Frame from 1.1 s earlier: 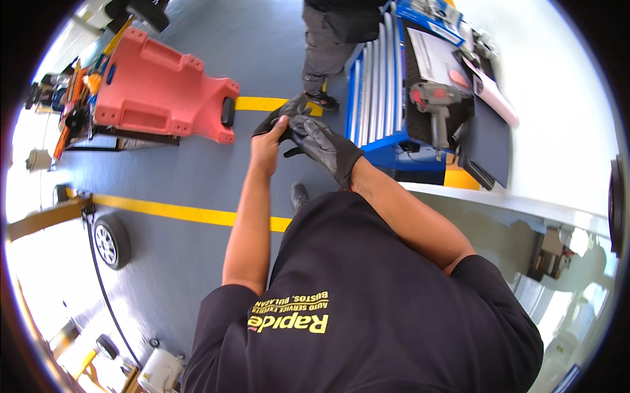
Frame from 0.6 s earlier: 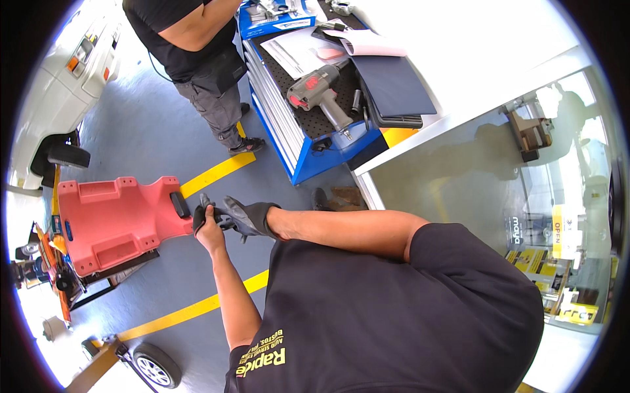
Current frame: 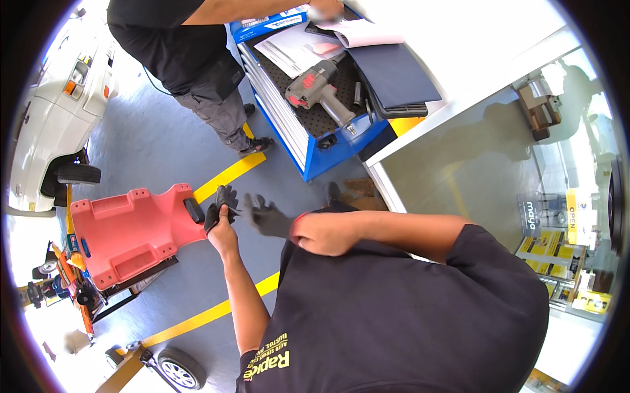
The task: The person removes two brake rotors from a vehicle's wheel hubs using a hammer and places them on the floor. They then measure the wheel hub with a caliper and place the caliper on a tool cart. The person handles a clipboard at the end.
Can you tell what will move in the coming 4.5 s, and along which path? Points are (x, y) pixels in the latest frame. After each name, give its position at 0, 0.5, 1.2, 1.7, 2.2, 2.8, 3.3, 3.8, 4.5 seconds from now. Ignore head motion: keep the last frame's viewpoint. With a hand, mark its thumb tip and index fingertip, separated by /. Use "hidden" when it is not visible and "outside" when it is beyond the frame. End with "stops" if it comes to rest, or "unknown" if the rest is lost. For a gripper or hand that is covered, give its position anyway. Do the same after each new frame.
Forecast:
black work gloves: (266, 218) (283, 148) (286, 189) (316, 173) (331, 139) (331, 119) (281, 156) (277, 198) (309, 139)
dark blue clipboard with forms: (384, 65) (384, 65) (369, 81) (380, 65) (391, 54) (386, 66) (396, 76) stops
silver pen: hidden hidden hidden hidden hidden hidden hidden (349, 135) (373, 148)
left hand: (226, 205)/(226, 200) (263, 208)/(253, 193) (280, 196)/(283, 191) (304, 167)/(312, 166) (320, 136)/(327, 132) (315, 98)/(321, 102) (268, 157)/(272, 156) (267, 204)/(273, 188) (295, 105)/(310, 120)
right hand: (307, 256)/(304, 246) (268, 185)/(273, 181) (363, 12)/(374, 15) (377, 6)/(375, 18) (450, 54)/(423, 58) (425, 87)/(421, 88) (442, 102)/(444, 100) (363, 141)/(361, 130) (382, 158)/(383, 154)

